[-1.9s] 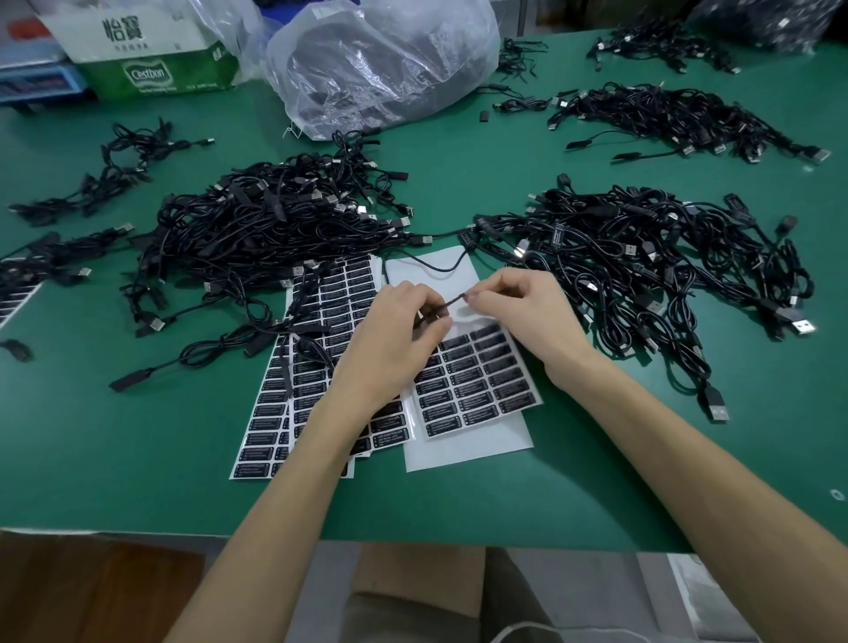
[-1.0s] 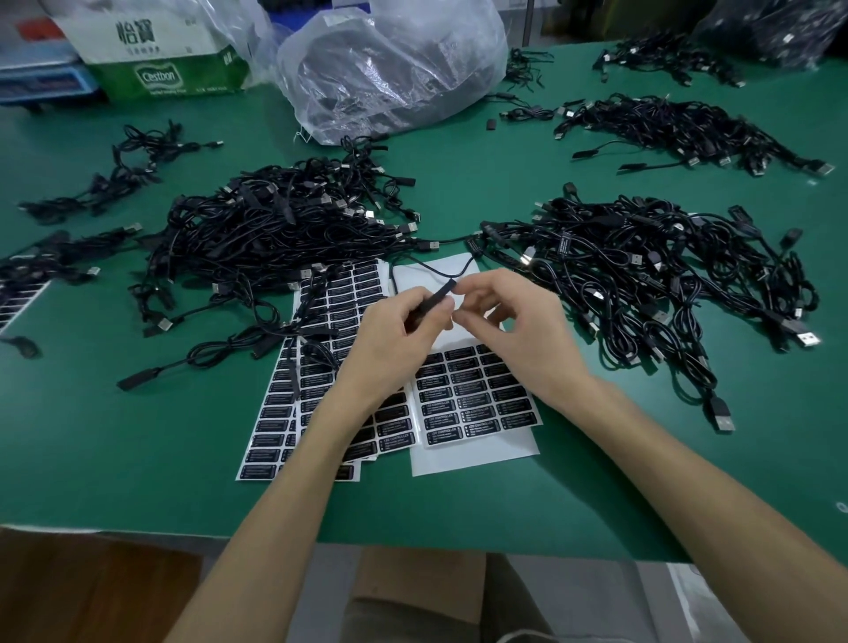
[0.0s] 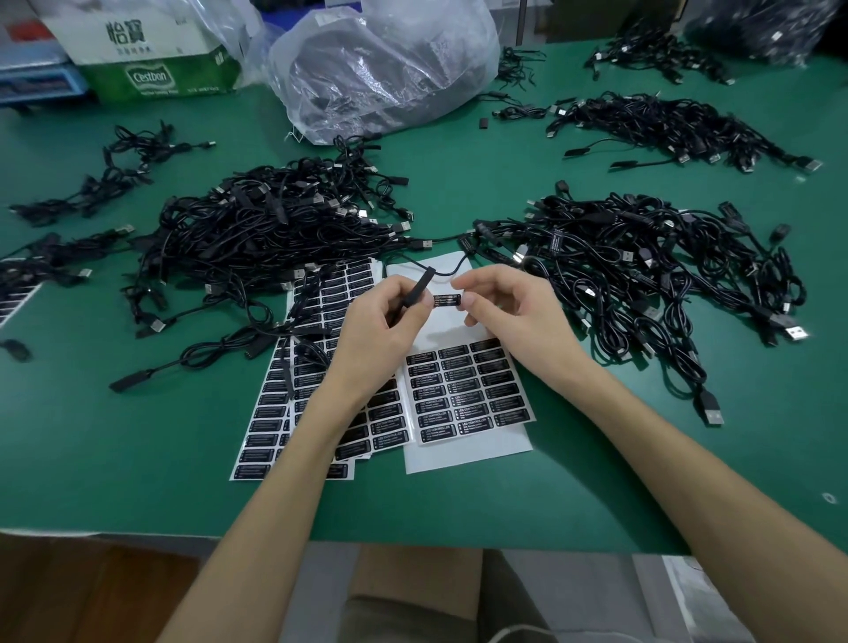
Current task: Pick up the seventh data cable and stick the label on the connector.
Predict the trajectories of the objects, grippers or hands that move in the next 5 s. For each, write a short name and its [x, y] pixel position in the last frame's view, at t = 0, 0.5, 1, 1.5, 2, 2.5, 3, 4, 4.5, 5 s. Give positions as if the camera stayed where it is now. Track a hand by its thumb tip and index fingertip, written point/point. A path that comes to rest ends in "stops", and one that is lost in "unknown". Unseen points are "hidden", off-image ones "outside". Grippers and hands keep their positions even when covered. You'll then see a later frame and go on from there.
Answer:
black USB data cable: [411, 296] [441, 314] [433, 294] [438, 316] [442, 311] [437, 312] [432, 316] [450, 298] stops
small black label: [448, 300] [452, 297] [469, 286] [450, 300] [451, 305] [447, 307] [449, 302] [459, 296] stops
left hand: [427, 297]/[428, 310] [435, 292]/[442, 309] [428, 297]/[431, 306] [435, 315]/[443, 303] [430, 307]/[438, 306] [426, 308]/[435, 305] [443, 319]/[441, 294] [448, 306]/[440, 316] [448, 305]/[446, 297] [444, 306]/[445, 298]
right hand: [467, 298]/[459, 288] [473, 302]/[460, 294] [489, 281]/[477, 279] [466, 300]/[458, 286] [467, 302]/[460, 290] [463, 305]/[460, 293] [467, 303]/[464, 291] [477, 297]/[472, 286] [474, 298]/[464, 292] [474, 296]/[464, 289]

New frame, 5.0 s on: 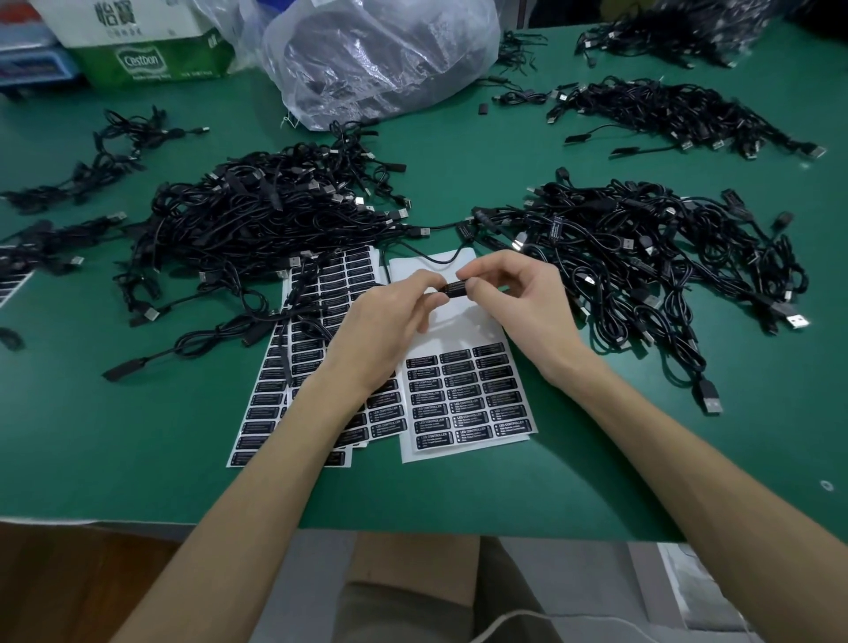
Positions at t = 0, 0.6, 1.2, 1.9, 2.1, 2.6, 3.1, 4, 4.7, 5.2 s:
small black label: [454, 289] [451, 290] [449, 291] [448, 293] [448, 294] [448, 295] [451, 297] [446, 296] [502, 252] hidden
left hand: [442, 294]/[442, 285] [442, 296]/[443, 283] [440, 305]/[441, 285] [442, 304]/[443, 285] [442, 305]/[442, 289] [443, 307]/[445, 289] [440, 298]/[442, 297] [435, 296]/[438, 298] [450, 295]/[447, 277] [436, 287]/[444, 264]
right hand: [473, 284]/[462, 277] [469, 289]/[459, 282] [470, 288]/[459, 279] [468, 289]/[459, 283] [467, 290]/[459, 284] [467, 291]/[459, 286] [464, 295]/[458, 289] [456, 290]/[457, 292] [513, 249]/[506, 250] [471, 275]/[453, 268]

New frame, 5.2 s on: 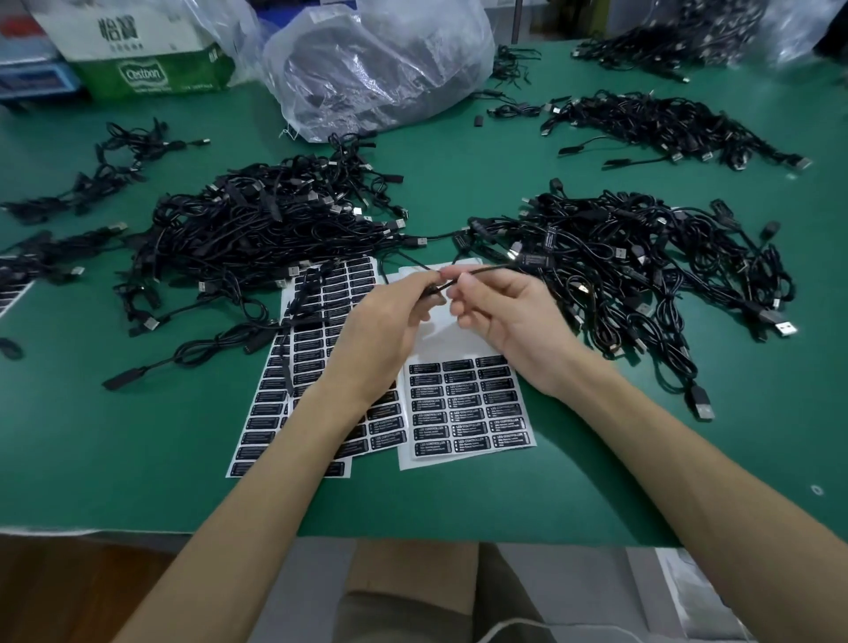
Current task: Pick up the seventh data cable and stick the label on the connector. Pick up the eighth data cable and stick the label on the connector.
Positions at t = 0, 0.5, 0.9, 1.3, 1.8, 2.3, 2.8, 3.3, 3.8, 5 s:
black USB data cable: [444, 285] [447, 283] [550, 235] [541, 256] hidden hidden hidden hidden hidden hidden
black USB data cable: hidden hidden hidden hidden hidden [330, 192] [497, 295] [489, 303] [485, 312] [429, 372]
left hand: [432, 297]/[441, 273] [438, 300]/[430, 292] [442, 295]/[440, 298] [451, 307]/[451, 296] [338, 252]/[318, 239] [319, 208]/[308, 190] [461, 286]/[491, 268] [466, 307]/[472, 285] [449, 283]/[462, 295] [418, 259]/[428, 300]
right hand: [466, 285]/[449, 277] [459, 277]/[452, 281] [536, 232]/[522, 240] [526, 265]/[523, 239] [466, 305]/[473, 305] [468, 307]/[464, 301] [464, 313]/[462, 296] [458, 303]/[452, 289] [499, 299]/[486, 262] [451, 340]/[454, 316]

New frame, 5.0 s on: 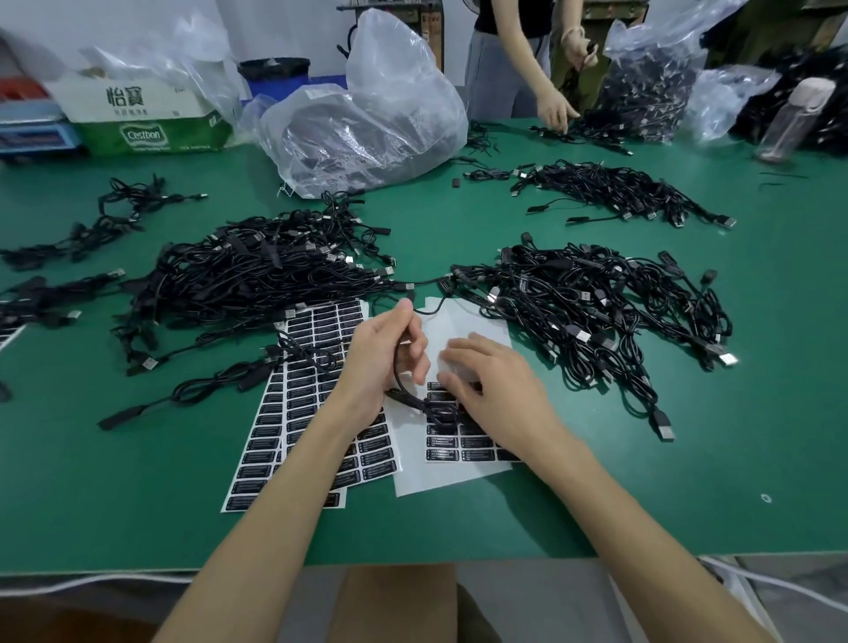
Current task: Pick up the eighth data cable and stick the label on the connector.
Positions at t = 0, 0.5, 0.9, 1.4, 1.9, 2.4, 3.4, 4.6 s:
black USB data cable: [421, 403] [417, 411] [420, 409] [427, 415] [425, 420] [427, 423] [426, 425] [405, 441]
small black label: hidden hidden hidden hidden hidden hidden [459, 350] [474, 337]
partly used sheet of black labels: [461, 427] [458, 422] [460, 411] [457, 395] [458, 392] [465, 391] [464, 397] [470, 421]
left hand: [410, 301]/[420, 336] [407, 303]/[421, 335] [411, 302]/[425, 336] [432, 313]/[443, 341] [427, 306]/[444, 329] [435, 311]/[451, 330] [438, 318]/[451, 328] [457, 338]/[460, 353]
right hand: [440, 374]/[442, 352] [426, 389]/[428, 361] [436, 380]/[439, 360] [447, 362]/[448, 343] [457, 347]/[455, 334] [464, 355]/[461, 339] [459, 361]/[456, 342] [475, 347]/[478, 337]

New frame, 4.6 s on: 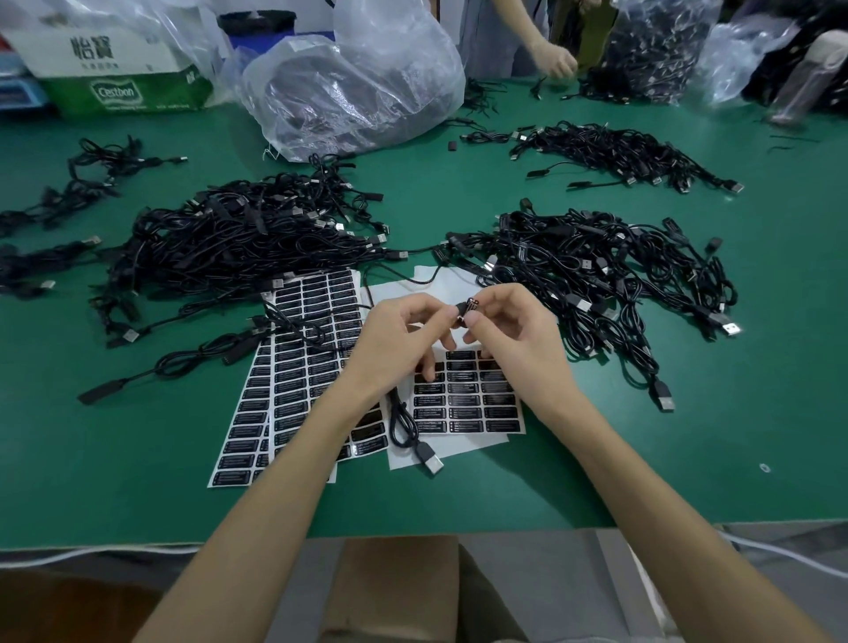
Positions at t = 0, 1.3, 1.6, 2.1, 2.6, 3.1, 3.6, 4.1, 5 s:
small black label: [470, 306] [474, 306] [469, 309] [470, 316] [461, 320] [458, 330] [459, 334] stops
left hand: [452, 308]/[456, 324] [451, 329]/[464, 312] [451, 334]/[455, 318] [460, 335]/[461, 320] [466, 343]/[451, 322] stops
right hand: [471, 317]/[475, 307] [473, 319]/[480, 300] [472, 322]/[478, 303] [481, 319]/[468, 311] [478, 319]/[468, 312] [476, 323]/[459, 319] [478, 330]/[471, 318] [477, 332]/[475, 324] [473, 332]/[471, 325]

